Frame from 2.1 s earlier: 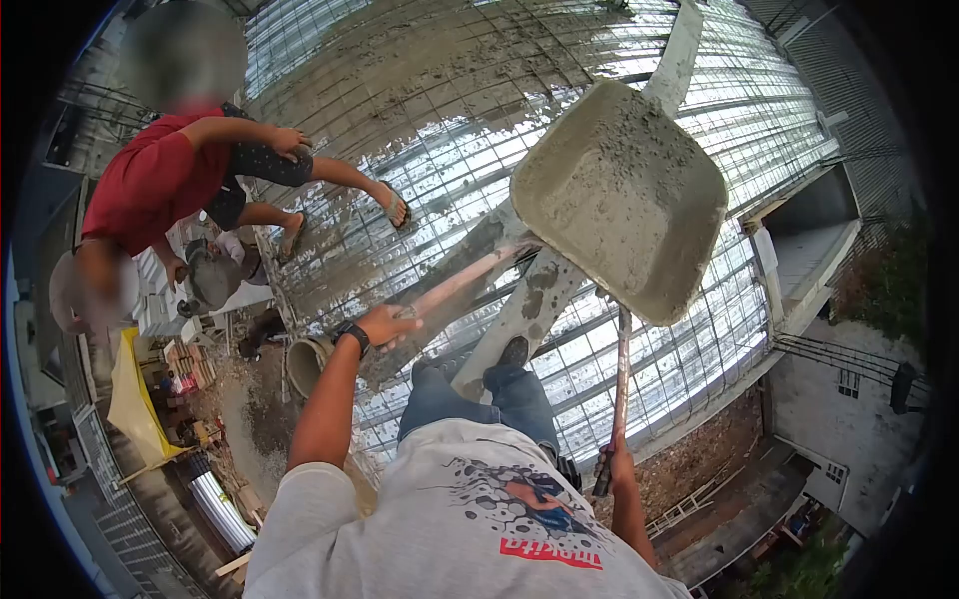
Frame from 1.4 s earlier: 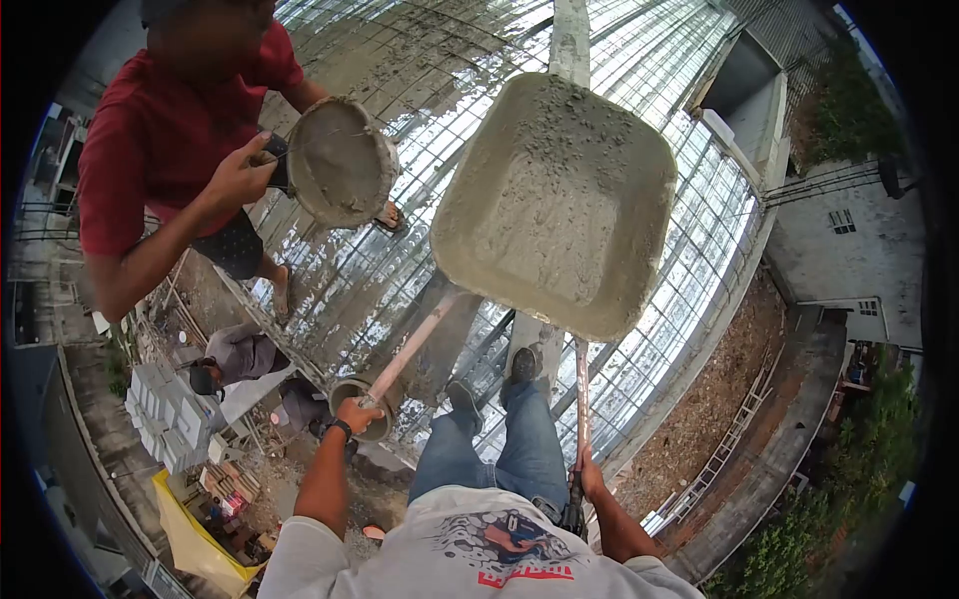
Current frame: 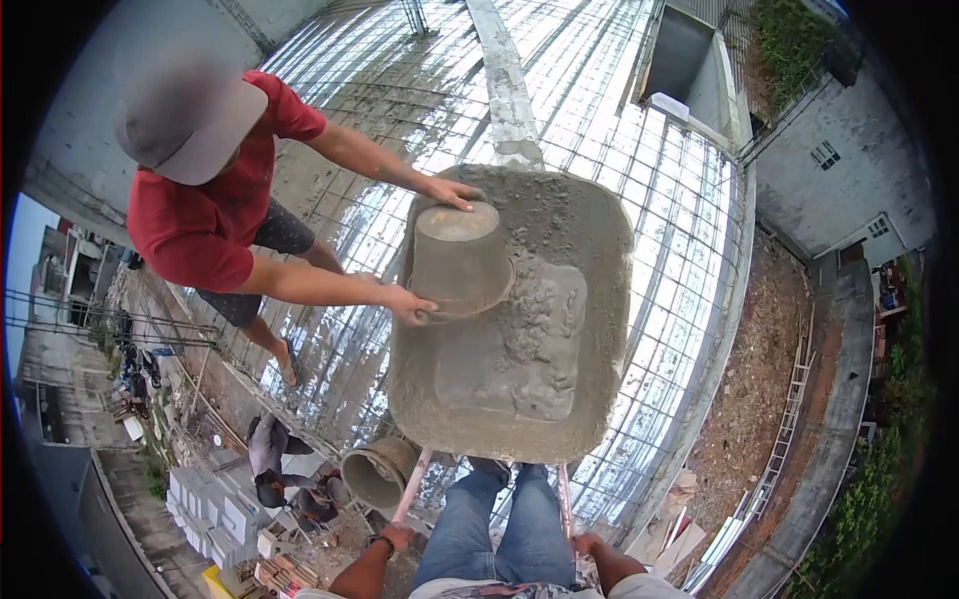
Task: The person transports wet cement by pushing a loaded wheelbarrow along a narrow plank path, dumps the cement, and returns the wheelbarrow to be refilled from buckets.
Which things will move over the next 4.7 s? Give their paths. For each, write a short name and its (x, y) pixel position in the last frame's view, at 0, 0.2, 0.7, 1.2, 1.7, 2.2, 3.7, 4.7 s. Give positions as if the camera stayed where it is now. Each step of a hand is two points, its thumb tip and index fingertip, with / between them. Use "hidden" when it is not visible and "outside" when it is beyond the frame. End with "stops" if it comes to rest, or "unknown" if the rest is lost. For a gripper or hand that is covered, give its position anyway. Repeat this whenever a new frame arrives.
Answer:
left hand: (416, 536)/(407, 532) (445, 508)/(438, 505) (450, 517)/(440, 512) (407, 556)/(403, 552) outside (428, 598)/(432, 594) (388, 566)/(385, 560) (387, 542)/(398, 541)
right hand: (570, 539)/(573, 546) (586, 504)/(584, 506) (597, 452)/(597, 456) (540, 481)/(545, 480) (434, 536)/(448, 528) (399, 536)/(413, 527) (451, 524)/(462, 522) (365, 474)/(369, 452)

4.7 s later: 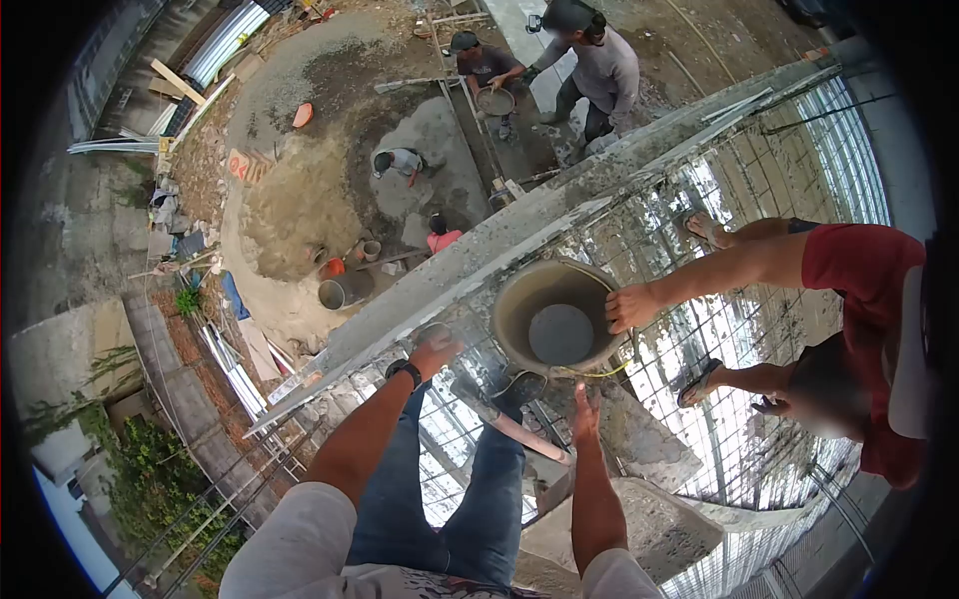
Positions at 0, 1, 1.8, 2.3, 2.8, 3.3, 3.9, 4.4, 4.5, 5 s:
stack of cement-coated buckets: (557, 319) (559, 318) (568, 329) (568, 321) (527, 341) (520, 339) (541, 312) (519, 296) (557, 310) (562, 289)
left hand: (460, 346)/(448, 331) (505, 338)/(506, 335) (527, 349)/(502, 323) (519, 337)/(502, 325) (479, 358)/(476, 349) (473, 361)/(473, 359) (513, 334)/(498, 328) (522, 319)/(499, 305) (519, 322)/(499, 304) (517, 313)/(494, 303)
right hand: (580, 387)/(597, 383) (590, 351)/(597, 343) (587, 353)/(587, 348) (583, 347)/(583, 342) (548, 369)/(548, 364) (553, 353)/(548, 354) (575, 416)/(581, 416) (614, 394)/(630, 393) (623, 379)/(644, 383) (547, 328)/(555, 314)

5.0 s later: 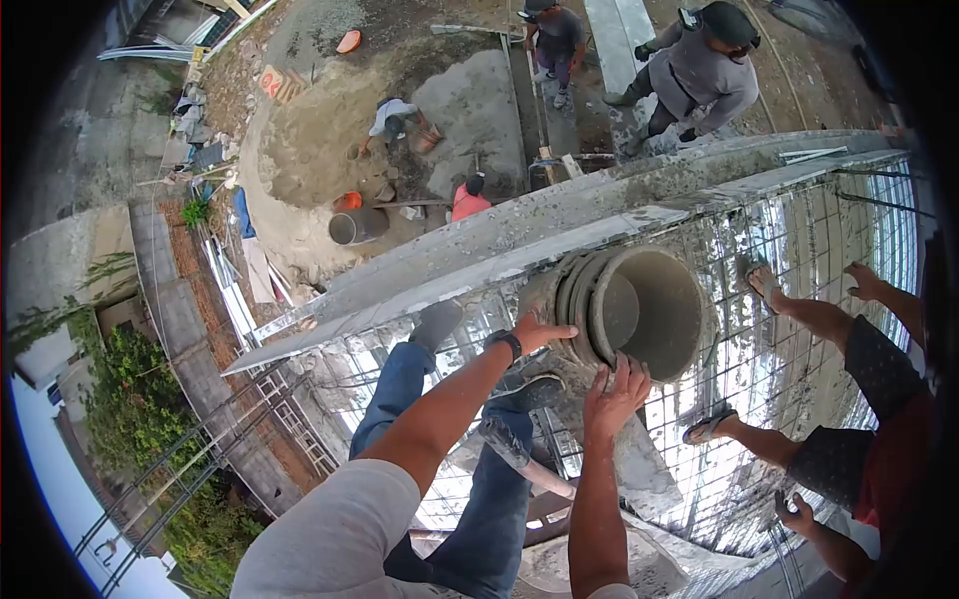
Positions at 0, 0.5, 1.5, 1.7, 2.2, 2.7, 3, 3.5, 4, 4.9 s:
wheelbarrow with pink handles: (644, 566) (644, 566) (644, 566) (644, 566) (644, 566) (644, 566) (644, 566) outside (577, 597) outside
stack of cement-coated buckets: (622, 311) (576, 321) (104, 142) (312, 150) (312, 150) (312, 150) (312, 150) hidden hidden hidden
left hand: (570, 333)/(539, 307) (567, 329)/(527, 310) (73, 232)/(85, 230) (127, 289)/(135, 285) (340, 384)/(330, 360) (336, 357)/(328, 331) (355, 385)/(353, 342) (511, 481)/(552, 434) (488, 426)/(512, 379) (611, 577)/(633, 557)
right hand: (607, 369)/(623, 356) (640, 371)/(652, 362) (132, 176)/(131, 154) (224, 208)/(229, 202) (576, 359)/(578, 356) (522, 407)/(527, 405) (527, 488)/(538, 481) (414, 544)/(406, 547) (346, 511)/(333, 509) outside

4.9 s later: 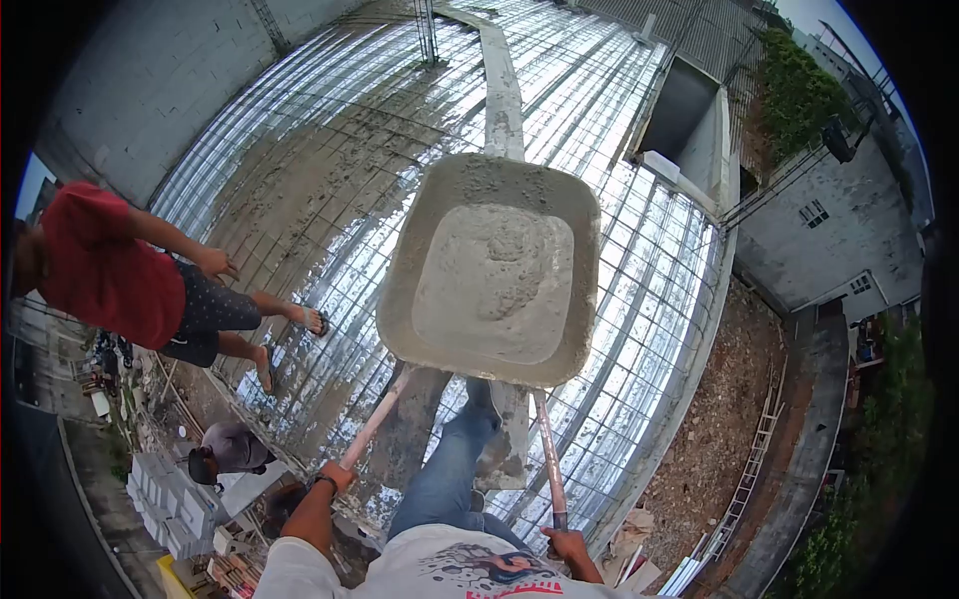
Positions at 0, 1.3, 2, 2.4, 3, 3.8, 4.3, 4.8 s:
wheelbarrow with pink handles: (489, 277) outside outside outside outside outside outside outside
left hand: (357, 475)/(338, 474) (462, 78)/(457, 92) (473, 8)/(468, 17) outside outside outside outside outside
right hand: (543, 531)/(551, 544) (596, 96)/(607, 101) (562, 9)/(568, 16) outside outside outside outside outside

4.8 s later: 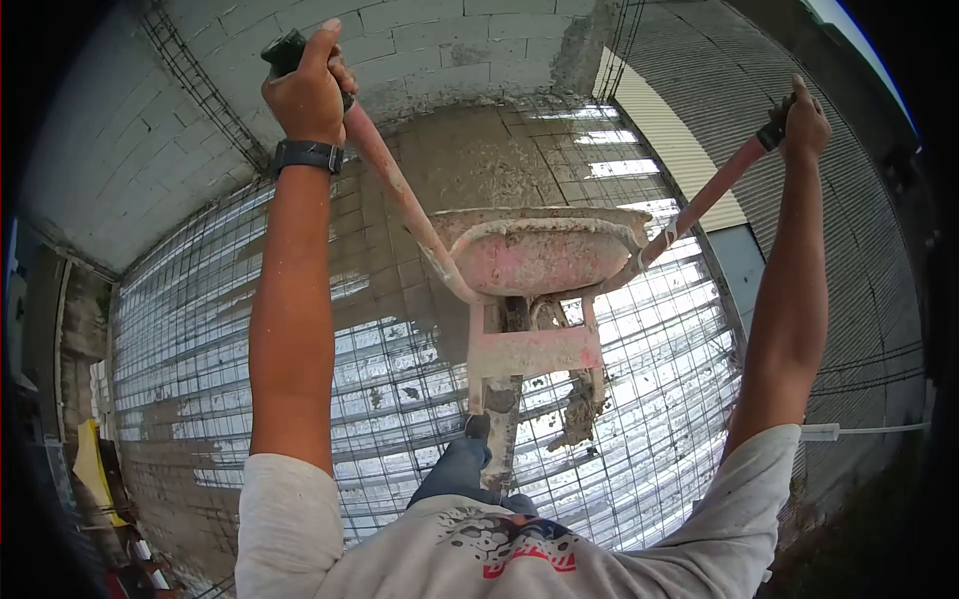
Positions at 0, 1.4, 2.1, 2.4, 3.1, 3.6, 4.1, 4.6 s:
wheelbarrow with pink handles: (539, 267) outside outside outside outside outside outside hidden
left hand: (329, 25)/(329, 46) outside outside outside outside outside unknown
right hand: (794, 78)/(790, 94) outside outside outside outside outside outside unknown

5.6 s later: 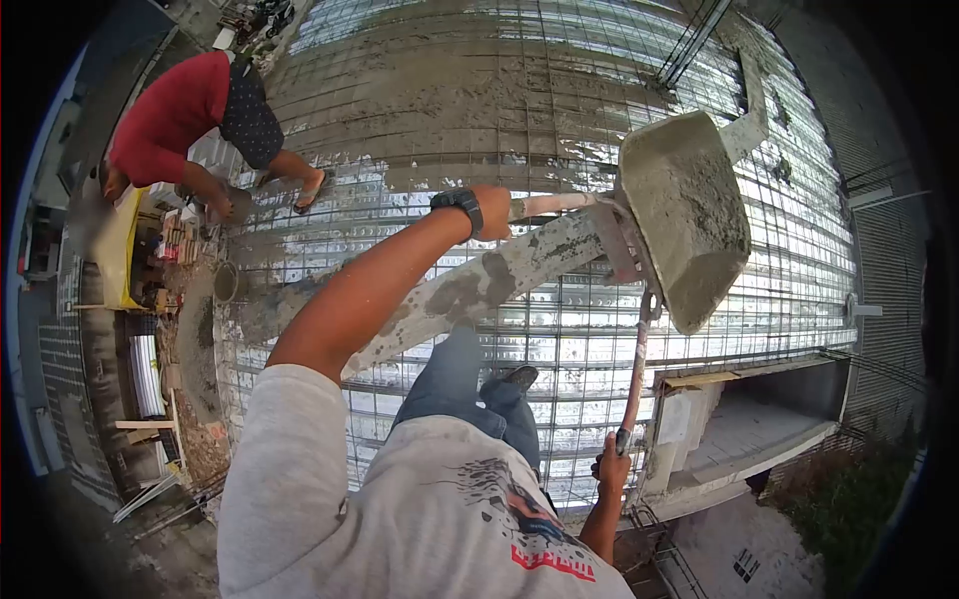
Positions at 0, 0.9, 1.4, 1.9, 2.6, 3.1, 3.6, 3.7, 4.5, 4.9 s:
wheelbarrow with pink handles: (677, 225) (327, 402) (260, 434) (199, 424) (210, 380) (216, 373) (193, 383) (194, 385) (230, 365) (226, 359)
left hand: (506, 239)/(490, 216) (226, 395)/(224, 372) (186, 406)/(184, 387) (159, 385)/(160, 367) (151, 360)/(149, 347) (168, 369)/(165, 360) (164, 363)/(162, 353) (165, 362)/(164, 351) (192, 442)/(192, 436) (173, 410)/(176, 408)
right hand: (611, 434)/(606, 453) (348, 520)/(350, 527) (286, 517)/(288, 526) (222, 488)/(224, 496) (187, 446)/(187, 449) (197, 454)/(199, 456) (204, 452)/(206, 455) (208, 450)/(209, 454) (215, 437)/(223, 443) (216, 437)/(222, 446)

